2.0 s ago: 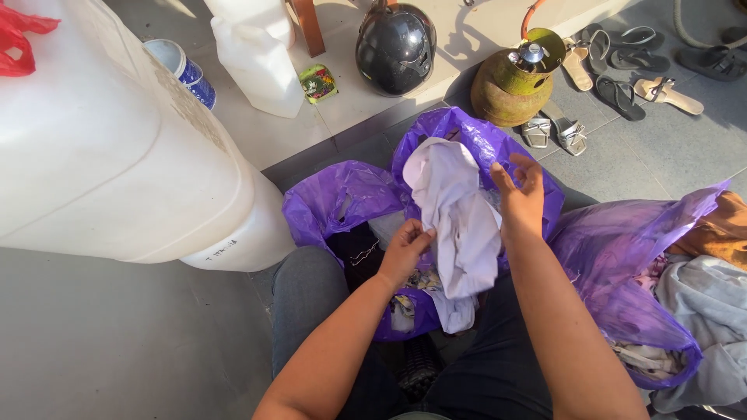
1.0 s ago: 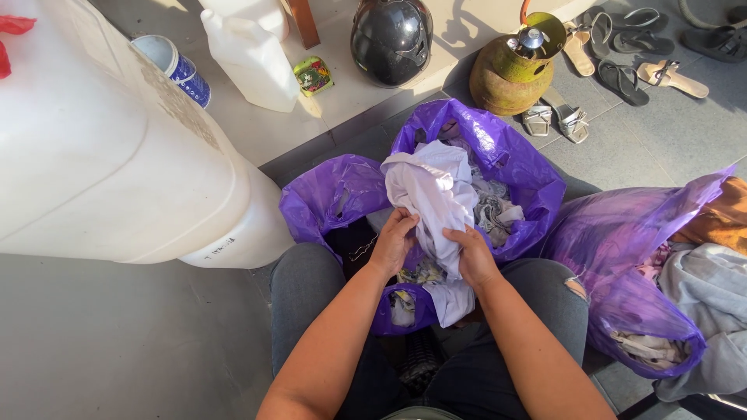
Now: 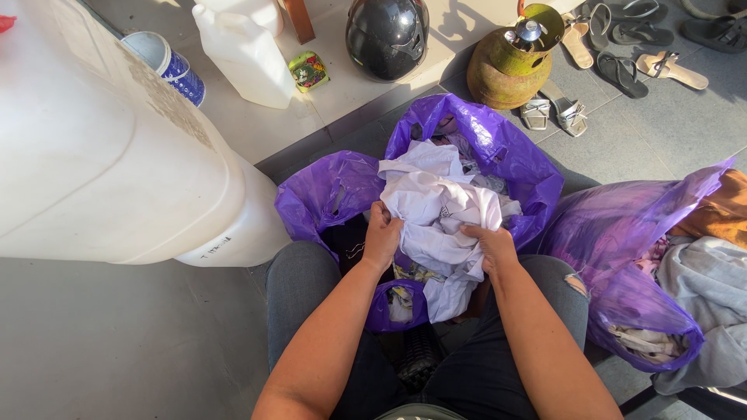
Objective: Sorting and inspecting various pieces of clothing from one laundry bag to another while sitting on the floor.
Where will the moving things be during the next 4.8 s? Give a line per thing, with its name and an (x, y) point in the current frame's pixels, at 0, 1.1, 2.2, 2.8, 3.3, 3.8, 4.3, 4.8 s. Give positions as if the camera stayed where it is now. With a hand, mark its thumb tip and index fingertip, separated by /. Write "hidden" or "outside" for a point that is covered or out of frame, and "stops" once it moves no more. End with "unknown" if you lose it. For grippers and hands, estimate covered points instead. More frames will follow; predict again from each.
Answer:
left hand: (402, 224)/(395, 207) (429, 230)/(422, 218) (396, 206)/(401, 202) (417, 219)/(404, 225) (366, 193)/(367, 197) (338, 189)/(346, 194) (333, 189)/(336, 191) (315, 199)/(318, 189)
right hand: (459, 230)/(473, 222) (477, 226)/(461, 213) (476, 211)/(459, 211) (479, 207)/(457, 202) (484, 201)/(472, 202) (503, 198)/(496, 197) (514, 199)/(510, 195) (510, 210)/(515, 209)

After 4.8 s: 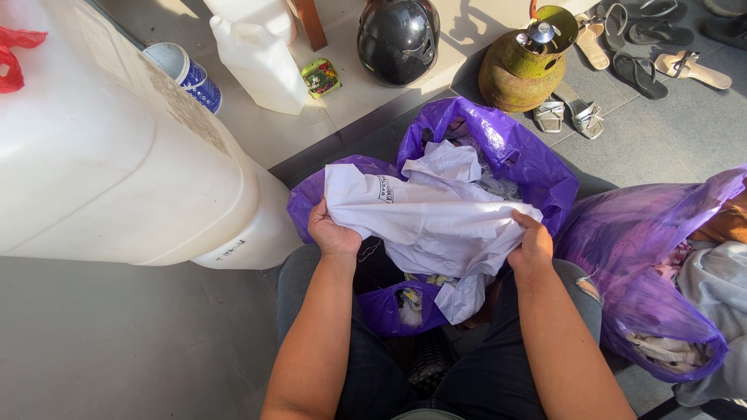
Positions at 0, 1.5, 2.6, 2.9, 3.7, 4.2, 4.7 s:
white collared uniform shirt: (438, 222) (440, 228) (440, 238) (440, 237) (439, 244) stops
left hand: (323, 201)/(327, 190) (389, 226)/(395, 200) (406, 215)/(412, 209) (406, 217)/(412, 203) (429, 231)/(431, 236) (434, 250)/(442, 242) (444, 238)/(433, 231)
right hand: (519, 212)/(524, 211) (424, 245)/(421, 252) (445, 233)/(443, 232) (443, 238)/(444, 236) (440, 243)/(450, 228) (453, 219)/(454, 225) (449, 230)/(450, 225)

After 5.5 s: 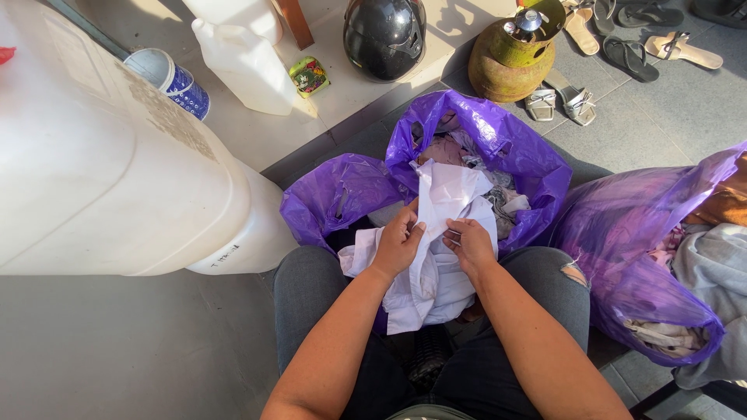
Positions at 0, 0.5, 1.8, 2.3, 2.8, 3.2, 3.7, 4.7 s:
white collared uniform shirt: (434, 245) (439, 237) (416, 240) (443, 240) (432, 240) (451, 234) (439, 239) (444, 241)
left hand: (421, 225)/(415, 229) (462, 272)/(455, 270) (354, 195)/(333, 190) (445, 242)/(438, 236) (420, 218)/(409, 219) (412, 226)/(403, 220) (429, 239)/(412, 192) (434, 232)/(432, 223)
right hand: (448, 219)/(455, 221) (459, 223)/(462, 217) (447, 239)/(427, 238) (483, 215)/(469, 204) (454, 217)/(458, 204) (512, 188)/(490, 189) (452, 223)/(459, 200) (482, 199)/(453, 200)

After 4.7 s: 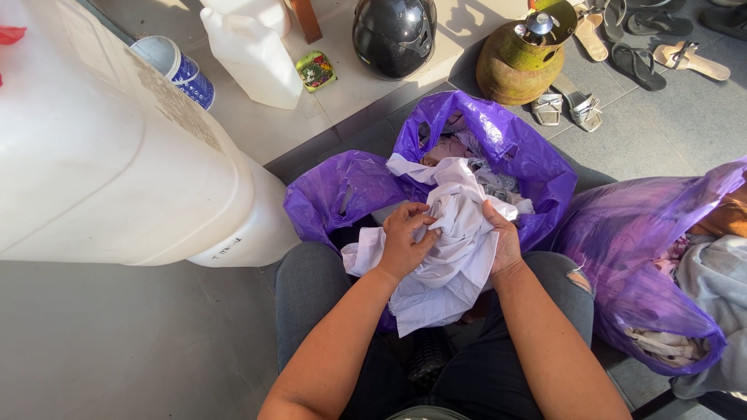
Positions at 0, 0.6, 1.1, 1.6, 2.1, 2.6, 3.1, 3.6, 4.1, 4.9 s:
white collared uniform shirt: (449, 243) (436, 237) (436, 243) (441, 241) (444, 241) (438, 243) (432, 240) (431, 239) (432, 239) (411, 234)
left hand: (440, 233)/(438, 224) (372, 197)/(379, 198) (444, 239)/(435, 209) (422, 235)/(434, 229) (444, 237)/(439, 219) (431, 237)/(429, 234) (412, 209)/(413, 210) (405, 206)/(404, 185) (397, 205)/(397, 206) (310, 207)/(326, 206)
right hand: (488, 202)/(459, 202) (478, 215)/(493, 204) (443, 224)/(446, 226) (469, 212)/(473, 219) (476, 208)/(467, 211) (444, 225)/(445, 218) (452, 226)/(451, 219) (464, 223)/(455, 213) (466, 212)/(463, 208) (441, 248)/(462, 218)

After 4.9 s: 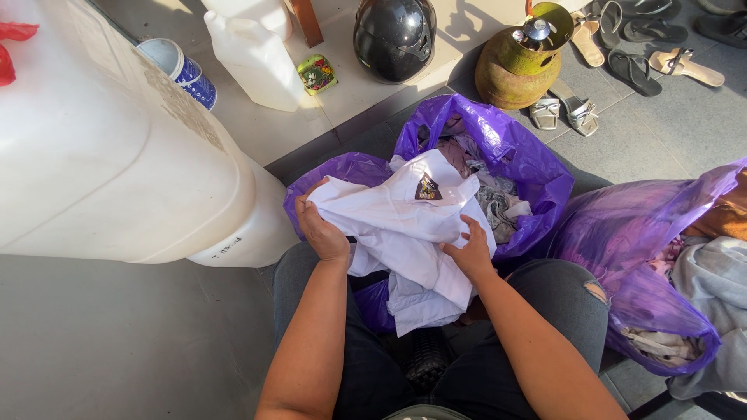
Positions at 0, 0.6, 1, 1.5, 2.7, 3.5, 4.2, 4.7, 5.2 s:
white collared uniform shirt: (411, 231) (416, 237) (418, 238) (419, 240) (424, 245) (424, 236) (442, 228) (438, 228) (432, 225)
left hand: (312, 202)/(328, 201) (390, 206)/(379, 198) (424, 239)/(410, 216) (434, 243)/(440, 230) (447, 238)/(438, 221) (386, 212)/(376, 193) (433, 264)/(422, 237) (411, 242)/(404, 225) (445, 234)/(410, 203)
right hand: (440, 246)/(461, 216) (432, 245)/(431, 244) (425, 237)/(432, 218) (440, 234)/(434, 226) (446, 219)/(446, 214) (441, 224)/(445, 228) (488, 214)/(514, 206) (469, 234)/(477, 231) (428, 269)/(429, 232)

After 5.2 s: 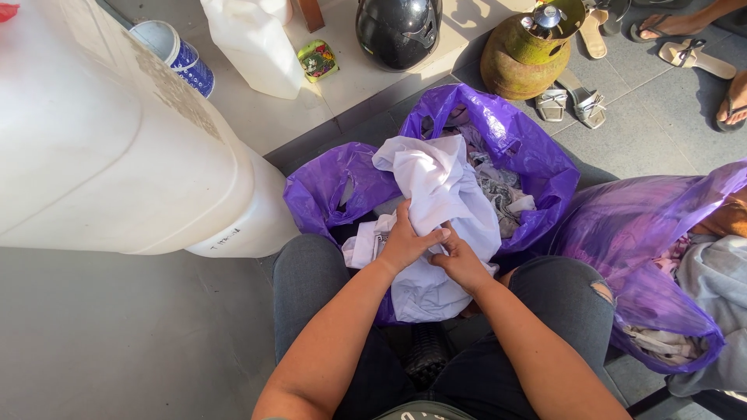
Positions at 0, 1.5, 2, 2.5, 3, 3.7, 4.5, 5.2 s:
white collared uniform shirt: (438, 219) (456, 240) (488, 164) (549, 95) (524, 129) (697, 117) (493, 198) (375, 192)
left hand: (452, 229)/(415, 196) (414, 238)/(419, 219) (413, 70)/(417, 66) outside outside (734, 95)/outside (432, 259)/(386, 175) (361, 194)/(345, 176)
right hand: (432, 264)/(434, 226) (530, 161)/(531, 153) (645, 38)/(667, 17) outside (517, 192)/(555, 133) (485, 222)/(545, 166) (495, 223)/(520, 193) (450, 236)/(476, 195)

